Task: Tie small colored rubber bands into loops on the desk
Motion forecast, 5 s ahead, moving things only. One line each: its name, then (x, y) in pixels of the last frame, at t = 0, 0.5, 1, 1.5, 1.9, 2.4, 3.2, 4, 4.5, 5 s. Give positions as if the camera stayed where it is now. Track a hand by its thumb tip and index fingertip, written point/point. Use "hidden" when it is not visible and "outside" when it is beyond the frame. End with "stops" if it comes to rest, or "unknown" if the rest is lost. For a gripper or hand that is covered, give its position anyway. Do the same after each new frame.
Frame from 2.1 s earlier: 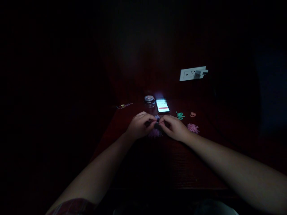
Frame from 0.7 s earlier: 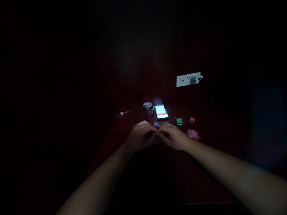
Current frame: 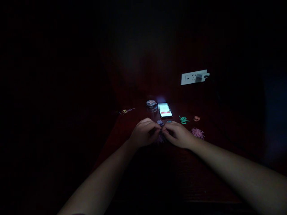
small purple rubber band: hidden hidden hidden hidden hidden hidden hidden hidden (130, 118) (155, 123)
left hand: (160, 131)/(161, 130) (159, 131)/(160, 129) (158, 130)/(160, 130) (156, 131)/(159, 129) (154, 131)/(158, 132) (156, 134)/(160, 134) (130, 118)/(127, 116) (130, 116)/(125, 114) (128, 119)/(129, 118) (153, 126)/(154, 124)
right hand: (164, 132)/(164, 135) (164, 133)/(164, 135) (164, 132)/(163, 135) (165, 131)/(163, 133) (165, 130)/(165, 133) (165, 130)/(165, 133) (166, 131)/(164, 134) (165, 134)/(164, 136) (166, 133)/(163, 136) (162, 130)/(158, 124)

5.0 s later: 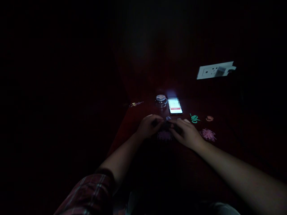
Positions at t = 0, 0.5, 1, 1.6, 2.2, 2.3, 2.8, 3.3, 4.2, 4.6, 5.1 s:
small purple rubber band: (165, 121) (169, 126) (169, 126) (169, 126) (169, 126) (169, 126) (169, 128) (168, 130) (165, 130) hidden hidden
left hand: (162, 124)/(163, 121) (167, 127)/(168, 125) (167, 127)/(168, 125) (166, 127)/(167, 125) (166, 127)/(167, 125) (166, 126)/(167, 125) (165, 127)/(167, 126) (165, 130)/(167, 129) (161, 132)/(164, 131) (162, 135)/(164, 133) (150, 119)/(150, 119)
right hand: (172, 129)/(167, 122) (172, 127)/(169, 124) (172, 127)/(171, 129) (173, 127)/(172, 128) (173, 128)/(172, 129) (173, 128)/(172, 129) (172, 131)/(171, 132) (173, 131)/(172, 133) stops

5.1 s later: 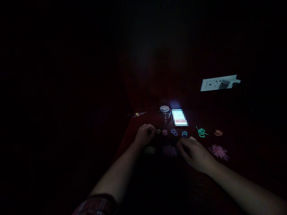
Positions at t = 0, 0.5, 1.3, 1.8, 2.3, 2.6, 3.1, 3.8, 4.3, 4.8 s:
small yellow rubber band: hidden hidden hidden hidden (145, 123) (173, 143) hidden hidden hidden hidden
left hand: (155, 131)/(155, 132) (147, 117)/(145, 114) (142, 113)/(142, 112) (142, 112)/(143, 114) (146, 124)/(147, 127) (171, 143)/(171, 145) (172, 145)/(173, 144) (171, 147)/(172, 148) (168, 145)/(169, 146) (171, 149)/(171, 149)

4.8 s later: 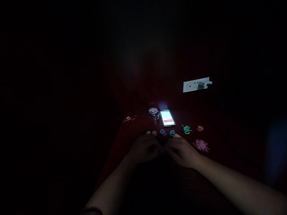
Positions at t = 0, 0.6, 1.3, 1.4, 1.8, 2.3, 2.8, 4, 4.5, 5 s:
small yellow rubber band: hidden hidden (155, 142) (151, 142) (133, 156) (137, 155) (139, 154) hidden hidden hidden
left hand: (159, 148)/(160, 149) (159, 148)/(160, 149) (153, 144)/(153, 144) (148, 143)/(149, 144) (131, 156)/(132, 156) (135, 156)/(136, 157) (137, 155)/(137, 157) (135, 118)/(134, 117) (137, 117)/(136, 115) (138, 117)/(136, 114)
right hand: (166, 149)/(168, 154) (168, 146)/(164, 147) (169, 144)/(169, 146) (169, 143)/(170, 146) (168, 145)/(170, 149) (168, 148)/(168, 151) (167, 148)/(168, 151) (167, 150)/(166, 153) stops

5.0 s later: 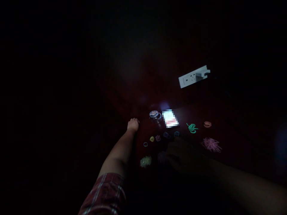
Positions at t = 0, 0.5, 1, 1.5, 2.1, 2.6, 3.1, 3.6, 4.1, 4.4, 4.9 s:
small purple rubber band: hidden (136, 138) (134, 139) (135, 135) (157, 142) (166, 149) (166, 150) (165, 147) stops
left hand: (140, 122)/(139, 120) (133, 139)/(134, 138) (132, 140)/(133, 137) (134, 136)/(135, 135) (156, 144)/(156, 140) (167, 155)/(163, 153) (165, 153)/(162, 151) (162, 150)/(163, 146) (161, 150)/(164, 146) (158, 149)/(161, 143) (160, 149)/(162, 143)
right hand: (169, 156)/(168, 159) (169, 155)/(170, 159) (170, 156)/(170, 158) (170, 154)/(172, 157) (168, 154)/(171, 155) (167, 149)/(171, 154) (167, 152)/(168, 153) (167, 147)/(169, 150) (168, 145)/(170, 149) (168, 148)/(167, 145) (168, 146)/(167, 147)

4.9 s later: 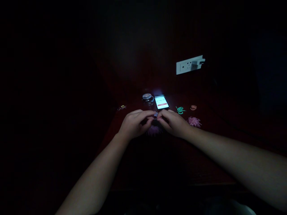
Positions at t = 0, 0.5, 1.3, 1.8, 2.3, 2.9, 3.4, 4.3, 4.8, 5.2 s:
small purple rubber band: (155, 118) (155, 119) (152, 124) hidden hidden hidden hidden hidden hidden hidden
small purple rubber band: (126, 120) (126, 120) (126, 120) (126, 120) (126, 120) (138, 115) (154, 122) stops
left hand: (151, 120)/(155, 114) (152, 120)/(154, 113) (151, 127)/(152, 123) (152, 131)/(154, 125) (122, 120)/(121, 118) (136, 117)/(136, 119) (148, 123)/(148, 124) (151, 125)/(151, 126) (148, 126)/(150, 127) (150, 127)/(150, 128)
right hand: (158, 119)/(158, 121) (158, 120)/(158, 121) (160, 118)/(159, 120) (160, 119)/(159, 120) (161, 119)/(159, 120) (158, 122)/(158, 121) (157, 123)/(159, 128) stops

